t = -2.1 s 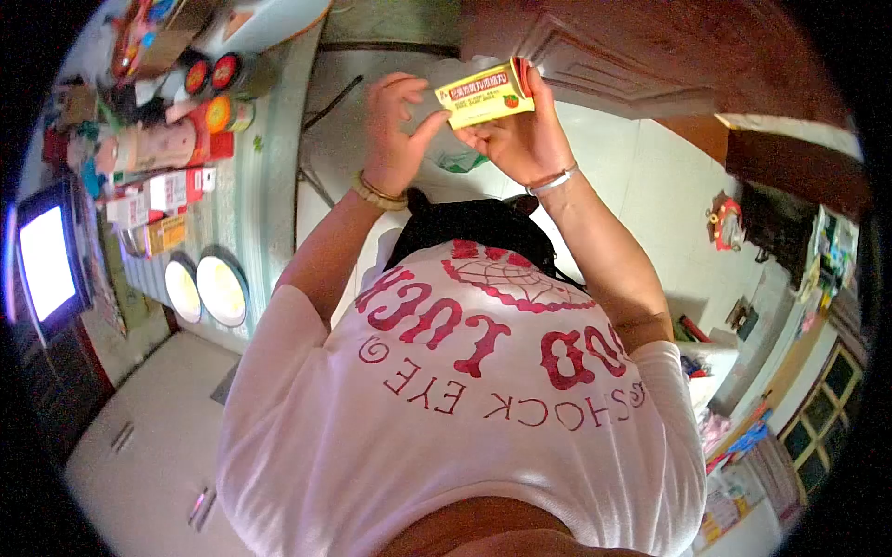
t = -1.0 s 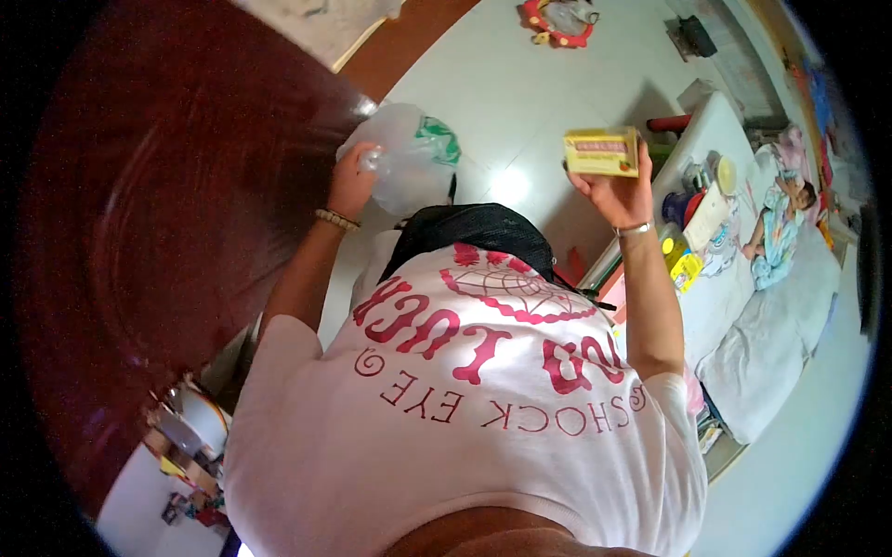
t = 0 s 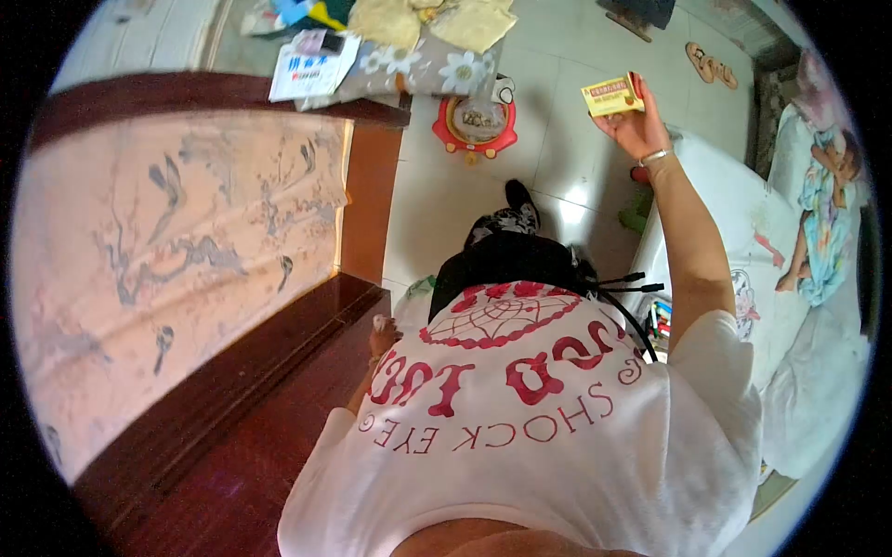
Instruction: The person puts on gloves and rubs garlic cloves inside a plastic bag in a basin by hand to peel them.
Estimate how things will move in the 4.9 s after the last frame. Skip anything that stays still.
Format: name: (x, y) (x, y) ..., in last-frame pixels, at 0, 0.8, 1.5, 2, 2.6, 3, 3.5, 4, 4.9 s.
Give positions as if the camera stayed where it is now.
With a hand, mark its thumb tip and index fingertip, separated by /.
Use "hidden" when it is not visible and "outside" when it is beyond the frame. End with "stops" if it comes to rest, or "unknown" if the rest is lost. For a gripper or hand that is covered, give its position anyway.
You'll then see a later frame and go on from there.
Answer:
small yellow carton: (612, 96) outside hidden hidden hidden hidden hidden hidden hidden
clear plastic bag with green logo: (415, 302) (459, 227) (480, 238) (457, 215) (365, 248) (330, 283) (362, 301) (334, 383) (334, 410)
left hand: (389, 320)/(396, 322) (412, 250)/(421, 257) (451, 289)/(462, 293) (430, 268)/(435, 272) (343, 296)/(351, 288) (326, 307)/(333, 303) (330, 315)/(307, 329) (315, 413)/(311, 403) (321, 418)/(307, 414)
right hand: (646, 85)/(614, 85) outside/(504, 2) (506, 0)/(510, 6) (661, 54)/(660, 57) (425, 83)/(410, 85) (351, 201)/(321, 213) (340, 306)/(336, 306) (279, 354)/(277, 351) (303, 424)/(304, 416)

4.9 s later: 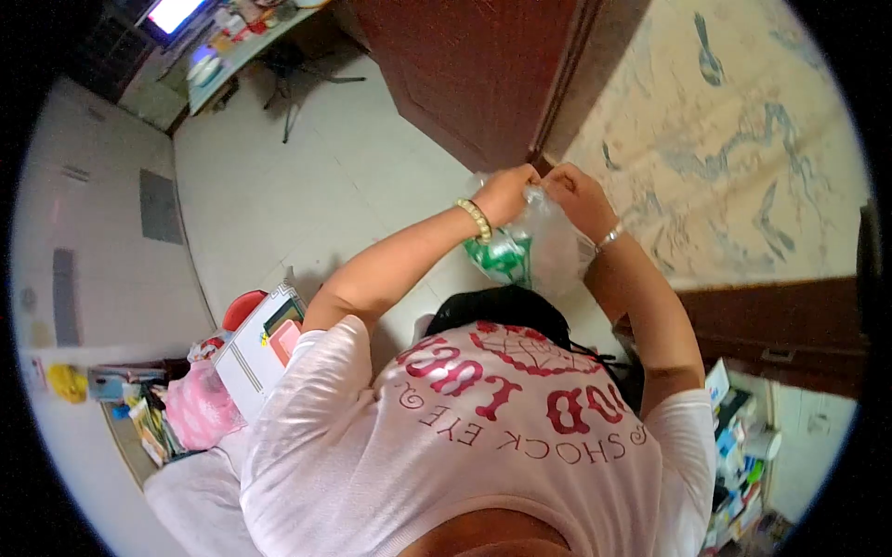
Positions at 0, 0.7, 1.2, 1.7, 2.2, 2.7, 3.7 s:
clear plastic bag with green logo: (527, 244) (457, 224) (429, 182) (448, 114) (497, 152) (615, 130) (702, 161)
cream curtain with bird print: (718, 160) (718, 160) (718, 160) (718, 160) (718, 160) (739, 152) (805, 291)
left hand: (519, 193)/(535, 179) (457, 190)/(461, 182) (420, 136)/(429, 120) (382, 88)/(390, 95) (516, 131)/(523, 125) (566, 142)/(566, 137) (528, 175)/(525, 180)
right hand: (542, 192)/(543, 189) (468, 169)/(470, 165) (430, 134)/(436, 141) (470, 114)/(477, 107) (527, 159)/(530, 150) (630, 105)/(631, 107) (724, 155)/(726, 158)

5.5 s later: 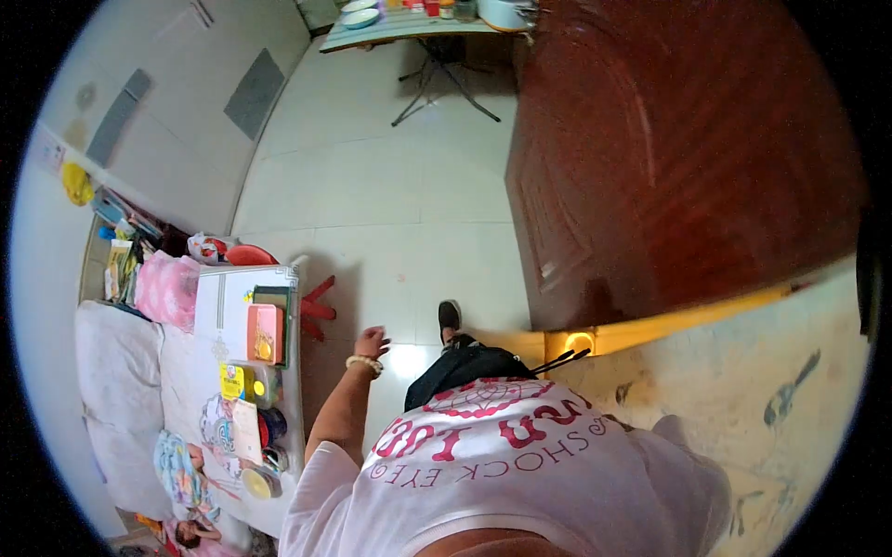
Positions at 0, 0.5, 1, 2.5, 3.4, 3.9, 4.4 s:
small green leafy scraps: hidden hidden (436, 27) (436, 27) (436, 27) (434, 27) (411, 24)
left hand: (381, 330)/(382, 328) (311, 329)/(312, 337) (347, 107)/(346, 115) (408, 9)/(409, 7) (400, 20)/(403, 19) (401, 19)/(400, 17) (404, 24)/(407, 19)
right hand: (595, 376)/(596, 381) (511, 211)/(513, 215) (509, 197)/(512, 204) (474, 68)/(478, 73) (440, 21)/(443, 20) (436, 28)/(436, 24) (412, 23)/(418, 24)

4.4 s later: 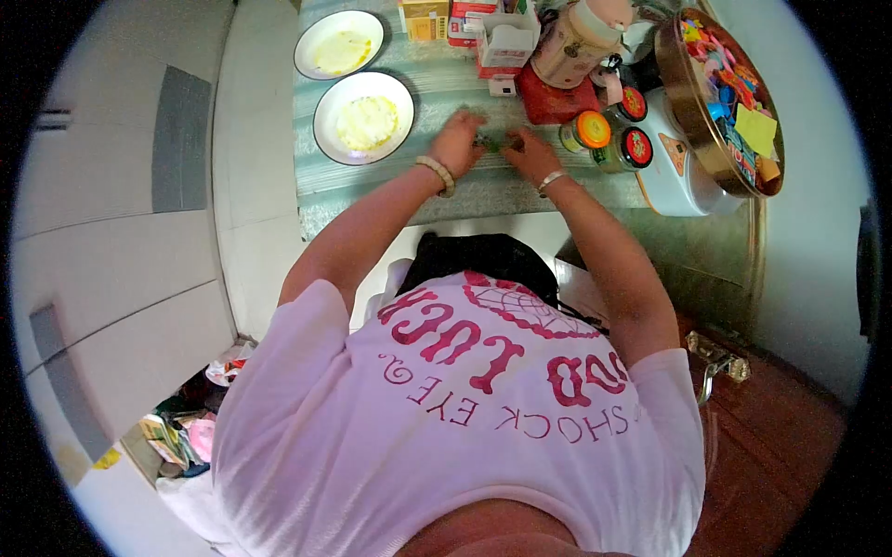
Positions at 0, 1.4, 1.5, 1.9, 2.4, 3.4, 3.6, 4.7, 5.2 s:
small green leafy scraps: (493, 142) (514, 133) stops
left hand: (480, 147)/(485, 128) (468, 70)/(468, 63) (471, 66)/(473, 58) (467, 101)/(471, 98) (448, 138)/(460, 122) (402, 225)/(408, 213) (400, 237)/(406, 225) (455, 234)/(470, 228) (463, 212)/(484, 211)
right hand: (504, 154)/(508, 142) (515, 168)/(516, 155) (514, 166)/(515, 153) (514, 165)/(514, 152) (509, 160)/(510, 145) (424, 62)/(409, 50) (434, 82)/(428, 74) (441, 115)/(430, 98) (476, 233)/(468, 209)

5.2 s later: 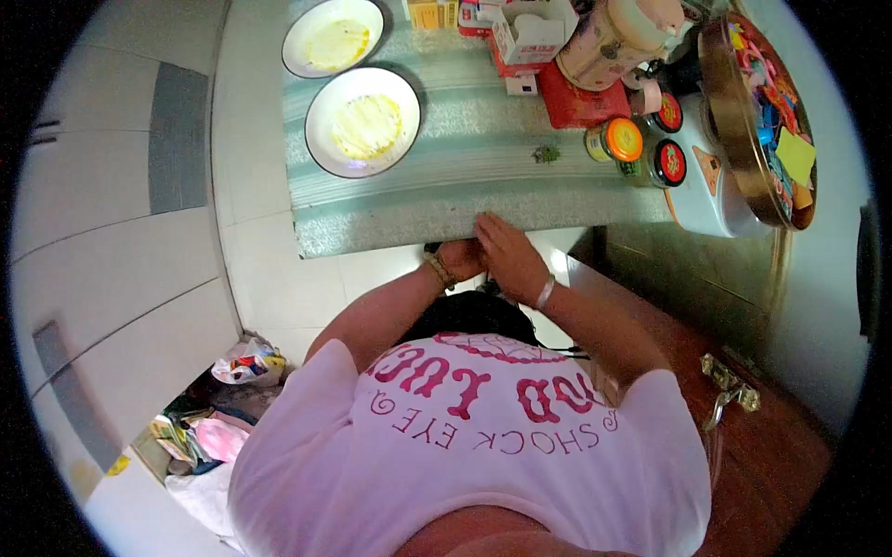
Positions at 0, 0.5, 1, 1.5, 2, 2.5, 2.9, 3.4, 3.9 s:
small green leafy scraps: (546, 155) (546, 155) (564, 153) (561, 162) (561, 173) (569, 201) (566, 192) (566, 190) hidden
left hand: (475, 224)/(498, 222) (472, 223)/(498, 220) (493, 242)/(514, 249) (427, 235)/(453, 237) (421, 228)/(447, 226) (488, 189)/(502, 191) (498, 197)/(510, 180) (507, 202)/(516, 186) (499, 206)/(513, 197)
right hand: (490, 253)/(481, 226) (503, 262)/(488, 237) (549, 162)/(550, 146) (544, 158)/(549, 141) (541, 160)/(545, 147) (550, 172)/(556, 172) (551, 179)/(558, 168) (541, 179)/(549, 158) (542, 191)/(538, 172)

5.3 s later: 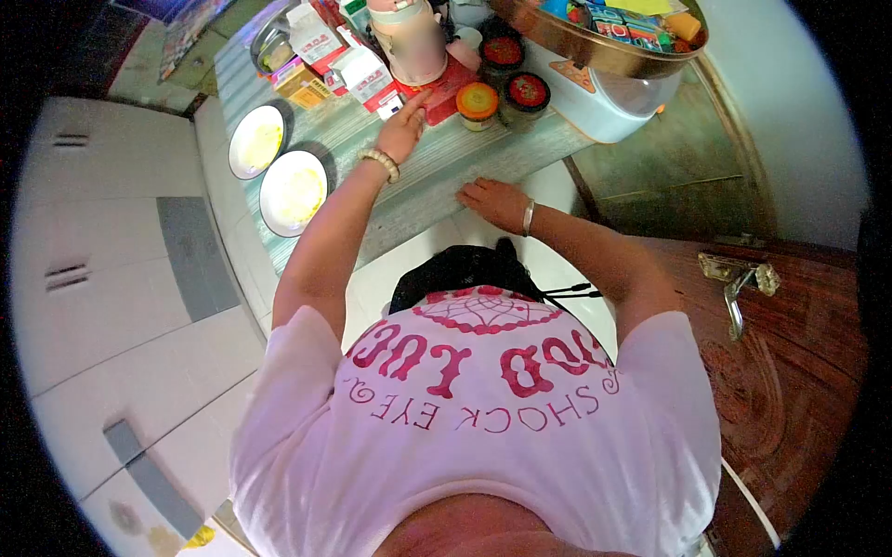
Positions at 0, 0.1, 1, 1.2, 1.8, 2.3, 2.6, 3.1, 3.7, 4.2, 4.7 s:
left hand: (422, 112)/(430, 97) (425, 112)/(431, 95) (385, 157)/(403, 147) (365, 153)/(397, 141) (366, 158)/(389, 147) (361, 205)/(370, 201) (377, 185)/(385, 192) (378, 175)/(385, 194) (349, 214)/(357, 233) (367, 210)/(375, 230) (374, 214)/(384, 230)
right hand: (474, 207)/(463, 195) (477, 207)/(465, 191) (429, 93)/(425, 85) (430, 103)/(435, 96) (431, 112)/(434, 97) (597, 219)/(602, 225) (620, 298)/(611, 297) (617, 321)/(605, 319) (601, 254)/(595, 257) (595, 255)/(593, 262) (597, 267)/(593, 268)

